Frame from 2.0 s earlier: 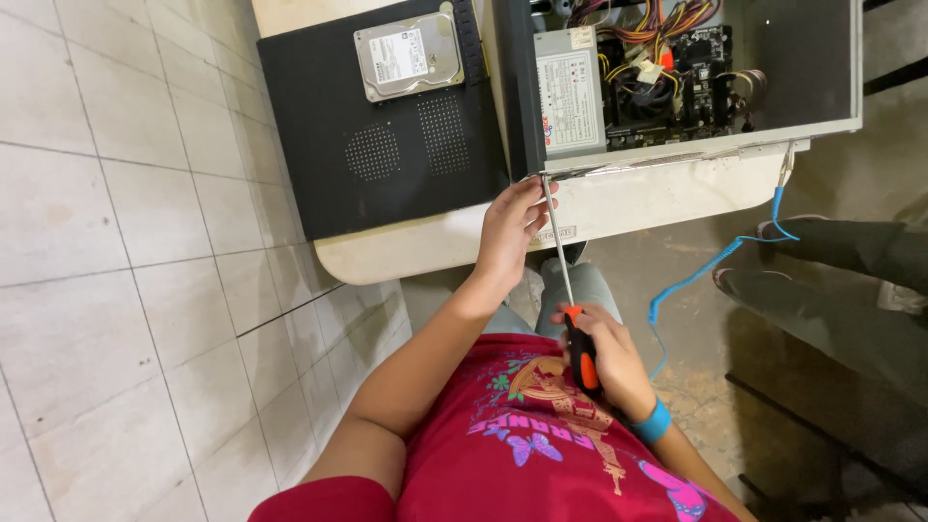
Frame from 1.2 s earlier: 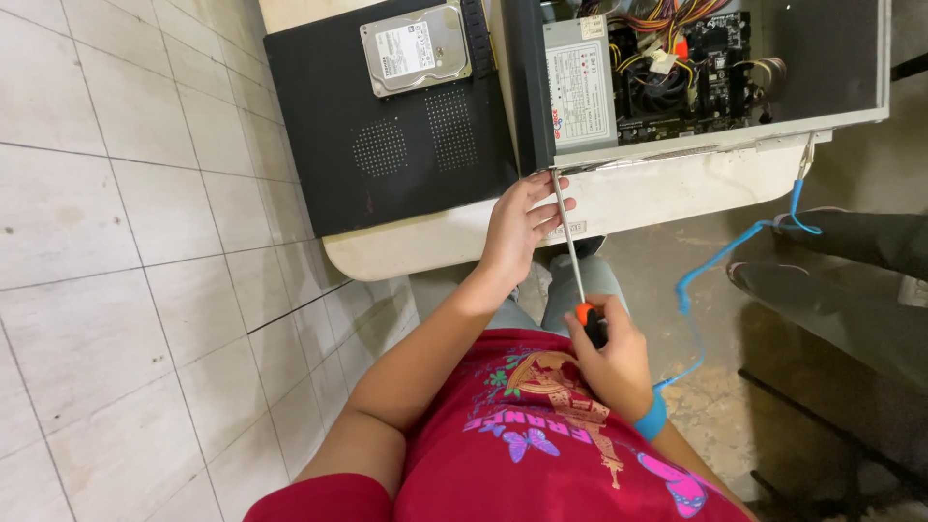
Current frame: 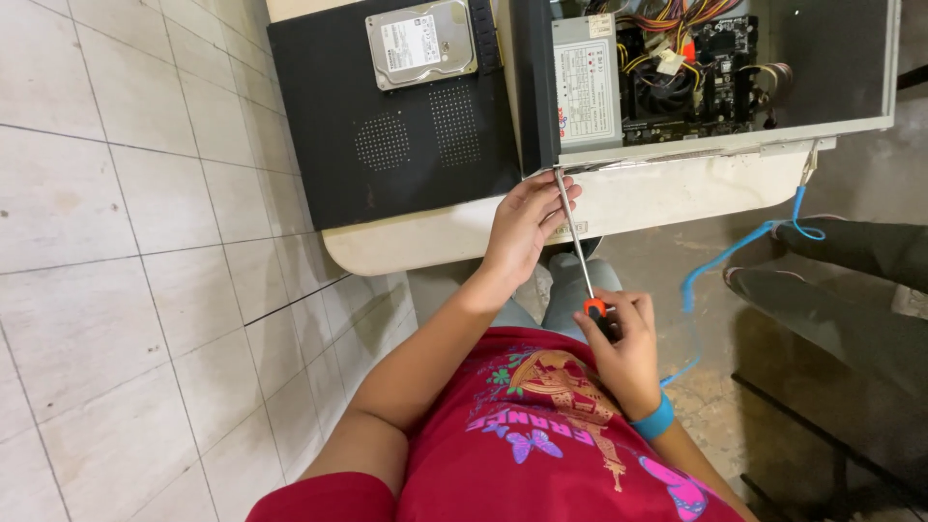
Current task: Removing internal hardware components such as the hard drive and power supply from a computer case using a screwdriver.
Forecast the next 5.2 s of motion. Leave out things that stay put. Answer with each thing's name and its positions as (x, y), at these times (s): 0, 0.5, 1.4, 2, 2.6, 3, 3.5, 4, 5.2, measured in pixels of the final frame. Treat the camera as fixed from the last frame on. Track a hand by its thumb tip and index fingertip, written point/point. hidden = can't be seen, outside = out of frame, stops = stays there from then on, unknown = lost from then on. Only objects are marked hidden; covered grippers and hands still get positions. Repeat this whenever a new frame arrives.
orange and black screwdriver: (589, 287) (605, 303) (591, 14) (587, 26) (588, 21) (579, 29) (583, 27) (587, 28) (687, 250)
left hand: (556, 185)/(558, 174) (558, 171)/(557, 175) (552, 171)/(556, 180) (554, 172)/(560, 179) (541, 178)/(562, 178) (554, 175)/(549, 176) (558, 187)/(556, 194) (572, 193)/(557, 191) (622, 61)/outside
right hand: (581, 315)/(596, 294) (599, 331)/(612, 313) (586, 38)/(578, 48) (586, 52)/(592, 65) (584, 46)/(576, 50) (575, 50)/(596, 62) (560, 71)/(595, 60) (562, 68)/(596, 56) (707, 270)/(681, 277)

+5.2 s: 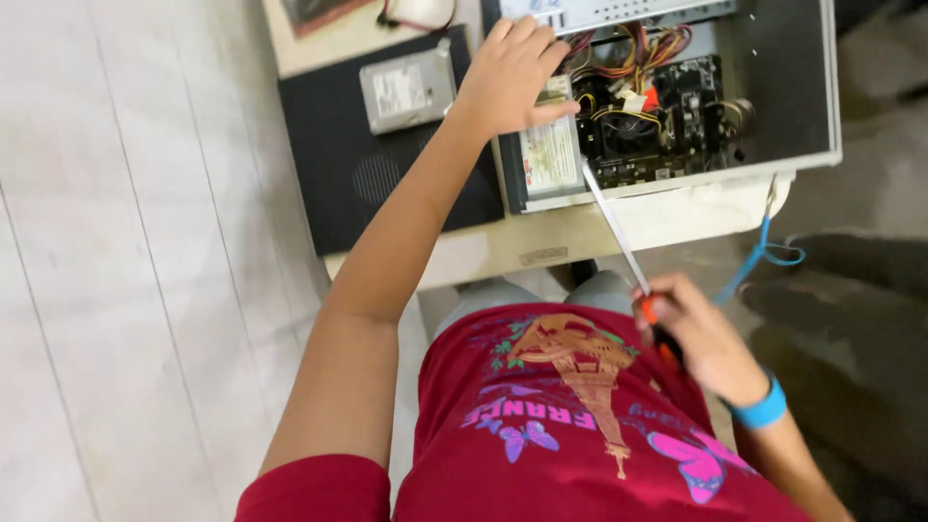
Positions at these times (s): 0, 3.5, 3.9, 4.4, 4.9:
orange and black screwdriver: (639, 278) (565, 319) (549, 322) stops
left hand: (580, 105)/(558, 45) (592, 100)/(553, 79) (592, 104)/(566, 67) (597, 104)/(551, 77) (599, 104)/(540, 75)
right hand: (656, 298)/(636, 303) (564, 334)/(559, 337) (535, 343)/(554, 347) (543, 337)/(552, 348) (533, 337)/(569, 330)

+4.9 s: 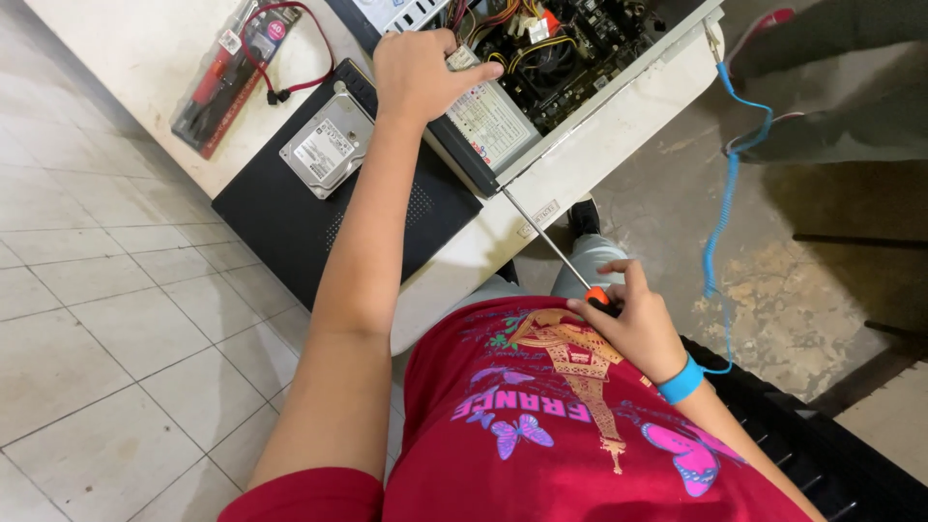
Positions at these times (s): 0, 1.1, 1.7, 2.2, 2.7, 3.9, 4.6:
orange and black screwdriver: (581, 280) (587, 224) (550, 177) (552, 178) (553, 183) (682, 116) (668, 79)
left hand: (505, 65)/(438, 70) (500, 65)/(449, 64) (498, 65)/(439, 71) (493, 63)/(436, 75) (486, 62)/(451, 63) (687, 181)/(663, 129) (671, 126)/(652, 93)
right hand: (571, 306)/(600, 281) (548, 258)/(570, 264) (502, 193)/(525, 199) (500, 196)/(523, 201) (499, 203)/(523, 200) (640, 232)/(672, 201) (655, 192)/(680, 152)

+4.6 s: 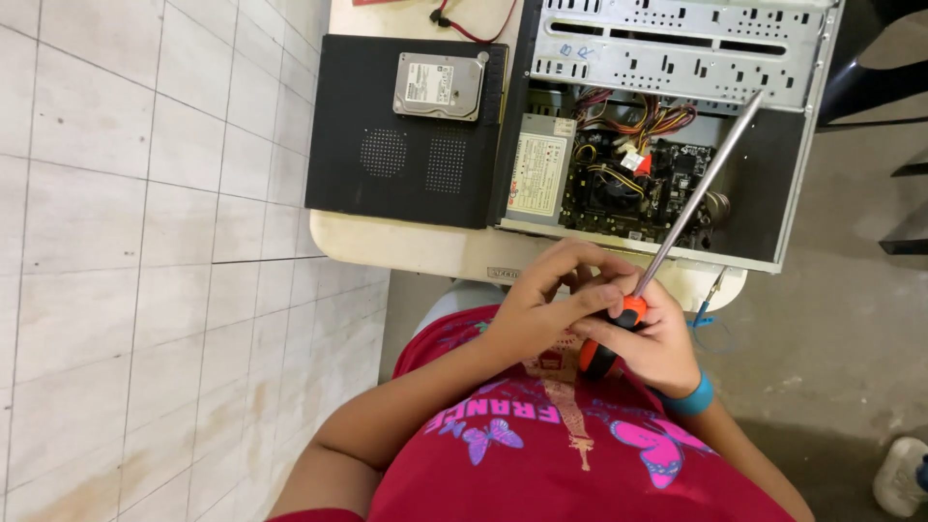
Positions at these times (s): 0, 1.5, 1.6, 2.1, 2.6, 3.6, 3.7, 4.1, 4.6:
orange and black screwdriver: (652, 267) (657, 218) (639, 218) (570, 222) (535, 226) (514, 265) (533, 273) (536, 255) (539, 252)
small screws: hidden hidden hidden hidden (506, 254) (428, 232) (415, 223) (425, 231) (425, 225)
left hand: (618, 289)/(630, 262) (594, 247)/(597, 235) (584, 241)/(587, 234) (537, 260)/(551, 226) (506, 255)/(511, 250) (448, 227)/(449, 227) (428, 214)/(429, 213) (436, 222)/(437, 221) (436, 214)/(435, 213)
right hand: (580, 321)/(616, 313) (556, 284)/(609, 293) (547, 285)/(597, 290) (501, 271)/(534, 273) (506, 252)/(521, 255) (521, 291)/(533, 282) (541, 293)/(544, 279) (555, 263)/(555, 257) (564, 268)/(569, 271)

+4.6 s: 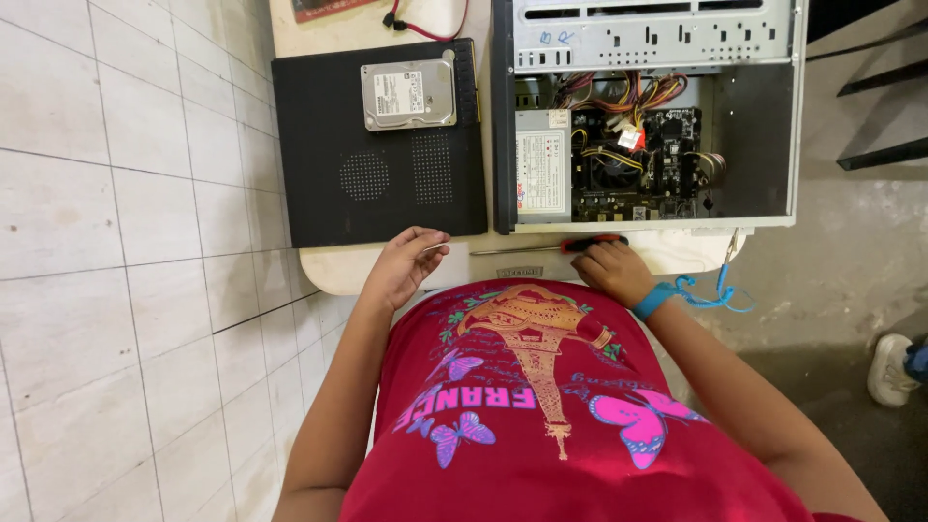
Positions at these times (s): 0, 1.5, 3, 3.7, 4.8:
grey power supply with cables: (542, 167) (546, 148) (597, 147) (640, 113) (486, 50)
left hand: (441, 235)/(438, 233) (421, 223)/(431, 221) (434, 209)/(453, 220) (548, 161)/(557, 187) (306, 297)/(377, 307)
right hand: (577, 261)/(582, 262) (550, 221)/(530, 106) (626, 218)/(690, 128) (728, 112)/(747, 84) unknown

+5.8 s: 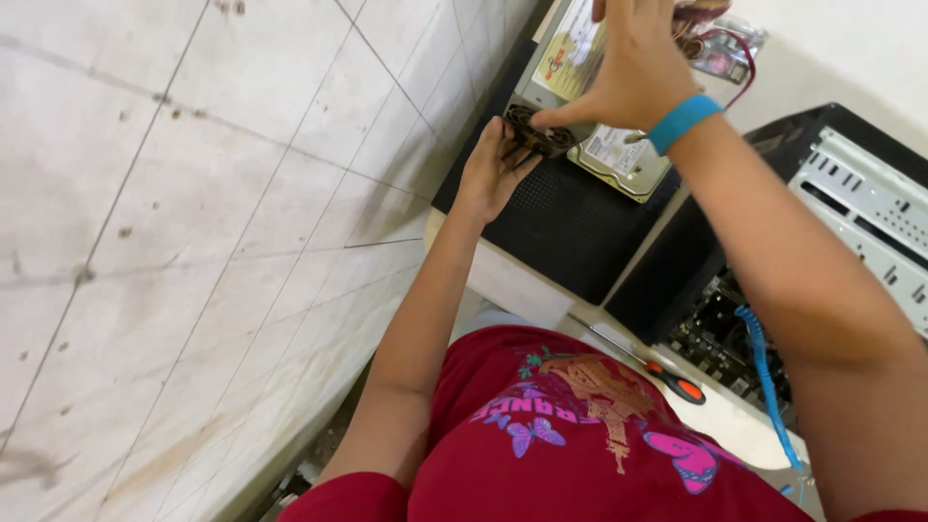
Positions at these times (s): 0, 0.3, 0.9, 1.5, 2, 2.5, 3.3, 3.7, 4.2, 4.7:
grey power supply with cables: (566, 75) (546, 72) (539, 67) (558, 58) stops
thin fan cable with white connector: hidden hidden hidden hidden hidden hidden hidden hidden (792, 326) (804, 285)
left hand: (498, 119)/(509, 139) (492, 110)/(506, 130) (472, 112)/(485, 119) (568, 49)/(564, 44) (562, 47)/(565, 36) (630, 215)/(659, 199) (728, 300)/(727, 319) (729, 300)/(725, 308) (771, 355)/(790, 340) (764, 282)/(781, 283)
right hand: (533, 116)/(592, 7) (513, 109)/(559, 6) (512, 110)/(554, 1) (763, 328)/(796, 287) (821, 318)/(857, 311) outside outside (659, 382)/(673, 368) (683, 382)/(678, 377) (672, 404)/(683, 392)

